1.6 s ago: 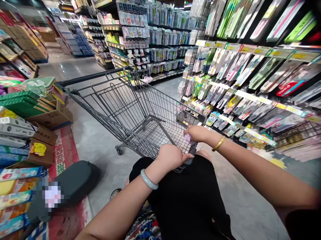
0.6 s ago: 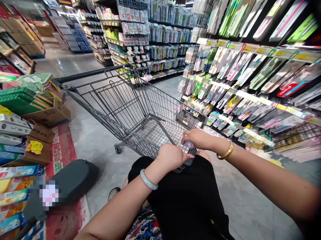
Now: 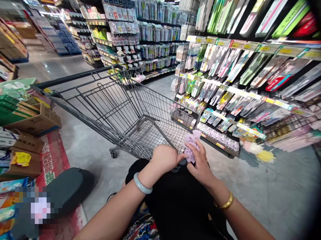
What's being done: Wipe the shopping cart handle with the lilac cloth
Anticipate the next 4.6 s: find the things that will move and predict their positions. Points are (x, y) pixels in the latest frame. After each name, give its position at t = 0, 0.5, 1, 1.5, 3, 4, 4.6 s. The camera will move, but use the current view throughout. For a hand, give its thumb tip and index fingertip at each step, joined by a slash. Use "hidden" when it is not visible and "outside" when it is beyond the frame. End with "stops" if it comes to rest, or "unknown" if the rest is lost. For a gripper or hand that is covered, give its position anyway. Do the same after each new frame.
grey wire shopping cart: (131, 117) (135, 116) (133, 116) (131, 115) (142, 117) (157, 116) (162, 116)
lilac cloth: (191, 145) (190, 141) (189, 141) (188, 143) (200, 141) (203, 136) (197, 135)
left hand: (188, 156)/(172, 158) (180, 150)/(172, 156) (179, 149)/(173, 153) (182, 144)/(177, 147) (172, 134)/(166, 137) (175, 129)/(169, 133) (175, 130)/(168, 133)
right hand: (190, 160)/(187, 145) (186, 142)/(186, 136) (185, 142)/(183, 139) (186, 144)/(183, 142) (190, 140)/(188, 137) (193, 133)/(191, 133) (191, 133)/(189, 130)

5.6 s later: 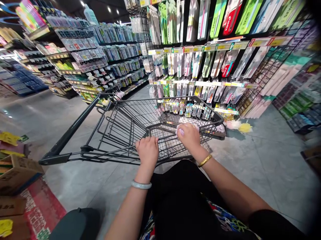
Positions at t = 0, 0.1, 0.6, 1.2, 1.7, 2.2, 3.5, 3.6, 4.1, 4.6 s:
grey wire shopping cart: (143, 130) (144, 130) (147, 131) (146, 133) (147, 134) (146, 135) (122, 138) (119, 139) (111, 140) (103, 142)
lilac cloth: (186, 129) (175, 134) (174, 136) (167, 142) (161, 146) (177, 139) (142, 142) (137, 144) (129, 148) (136, 148)
left hand: (157, 138)/(155, 143) (161, 138)/(157, 143) (150, 143)/(147, 149) (153, 150)/(150, 154) (144, 153)/(139, 162) (144, 158)/(138, 166) (136, 167)/(138, 151) (115, 177)/(117, 159) (77, 203)/(85, 195) (100, 191)/(108, 192)
right hand: (178, 131)/(177, 131) (168, 136)/(168, 134) (166, 138)/(165, 136) (158, 148)/(157, 146) (153, 154)/(151, 150) (169, 142)/(167, 140) (133, 156)/(131, 153) (133, 153)/(132, 150) (125, 157)/(122, 155) (136, 154)/(133, 152)

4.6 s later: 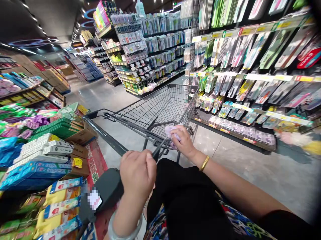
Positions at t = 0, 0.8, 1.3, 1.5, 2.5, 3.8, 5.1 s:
grey wire shopping cart: (153, 119) (158, 116) (158, 117) (161, 117) (170, 119) (167, 119) (176, 117)
lilac cloth: (172, 132) (197, 126) (210, 124) (219, 121) (230, 114) (161, 137) (188, 142)
left hand: (149, 155)/(152, 160) (170, 137)/(166, 147) (175, 138)/(173, 140) (167, 138)/(163, 143) (156, 141)/(147, 152) (164, 145)/(158, 152) (163, 147)/(160, 157)
right hand: (172, 138)/(169, 135) (200, 125)/(197, 125) (213, 129)/(208, 129) (217, 129)/(213, 128) (227, 111)/(226, 110) (157, 136)/(148, 135) (178, 159)/(171, 155)

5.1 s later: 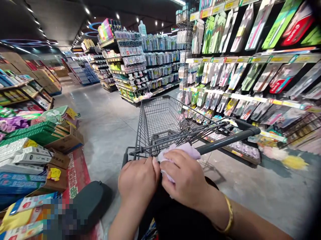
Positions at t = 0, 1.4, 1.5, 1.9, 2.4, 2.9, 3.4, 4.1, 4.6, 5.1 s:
grey wire shopping cart: (168, 130) (181, 128) (180, 128) (183, 123) (186, 121) (181, 123) (174, 126) (174, 127) stops
lilac cloth: (178, 155) (223, 139) (227, 137) (213, 147) (218, 157) (227, 159) (249, 149) (247, 146) (224, 150) (237, 144)
left hand: (154, 160)/(151, 171) (163, 162)/(154, 173) (164, 161)/(155, 172) (196, 160)/(193, 165) (191, 155)/(194, 150) (206, 156)/(201, 153) (221, 154)/(222, 148) (208, 149)/(207, 148) (200, 144)/(196, 147) (200, 143)/(196, 146)
right hand: (167, 173)/(160, 169) (225, 141)/(224, 136) (228, 138)/(227, 133) (215, 147)/(214, 141) (219, 162)/(215, 155) (230, 160)/(226, 153) (248, 150)/(246, 142) (228, 153)/(221, 148) (217, 157)/(210, 156) (225, 151)/(219, 150)

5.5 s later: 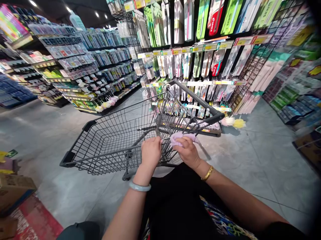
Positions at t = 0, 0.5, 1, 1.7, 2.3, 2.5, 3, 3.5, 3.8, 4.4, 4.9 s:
grey wire shopping cart: (135, 137) (134, 139) (134, 139) (133, 140) (132, 142) (133, 142) (133, 145) (132, 145) (131, 145) (137, 141) (138, 140)
lilac cloth: (182, 139) (187, 132) (175, 136) (158, 143) (149, 153) (164, 145) (160, 147) (160, 148) (142, 152) (151, 147) (141, 153)
left hand: (162, 141)/(160, 144) (158, 142)/(159, 137) (153, 144)/(152, 148) (145, 148)/(144, 153) (145, 153)/(146, 154) (138, 156)/(137, 160) (138, 157)/(138, 161) (137, 157)/(138, 161) (154, 162)/(139, 140) (155, 153)/(152, 144) (144, 156)/(141, 150)
right hand: (178, 146)/(172, 148) (183, 141)/(177, 141) (176, 135)/(172, 129) (158, 141)/(159, 138) (148, 150)/(148, 146) (161, 140)/(162, 138) (158, 141)/(161, 140) (160, 143)/(160, 139) (138, 145)/(135, 144) (153, 136)/(160, 140) (141, 142)/(148, 146)

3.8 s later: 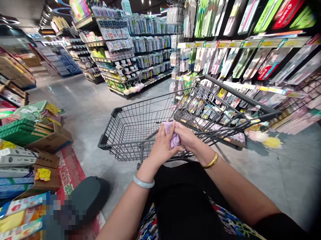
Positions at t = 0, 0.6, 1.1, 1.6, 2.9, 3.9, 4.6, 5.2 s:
grey wire shopping cart: (163, 125) (165, 125) (166, 124) (165, 124) (163, 127) (167, 126) (168, 126) (169, 126)
lilac cloth: (172, 135) (178, 134) (167, 136) (148, 139) (132, 145) (110, 145) (124, 148) (119, 148)
left hand: (181, 147)/(172, 123) (180, 140)/(179, 132) (170, 140)/(167, 134) (155, 142)/(152, 136) (137, 148)/(135, 142) (117, 146)/(115, 143) (125, 150)/(124, 144) (123, 153)/(121, 146)
right hand: (170, 127)/(165, 126) (182, 124)/(185, 131) (169, 126)/(173, 132) (169, 129)/(173, 133) (138, 138)/(144, 144) (139, 152)/(141, 147) stops

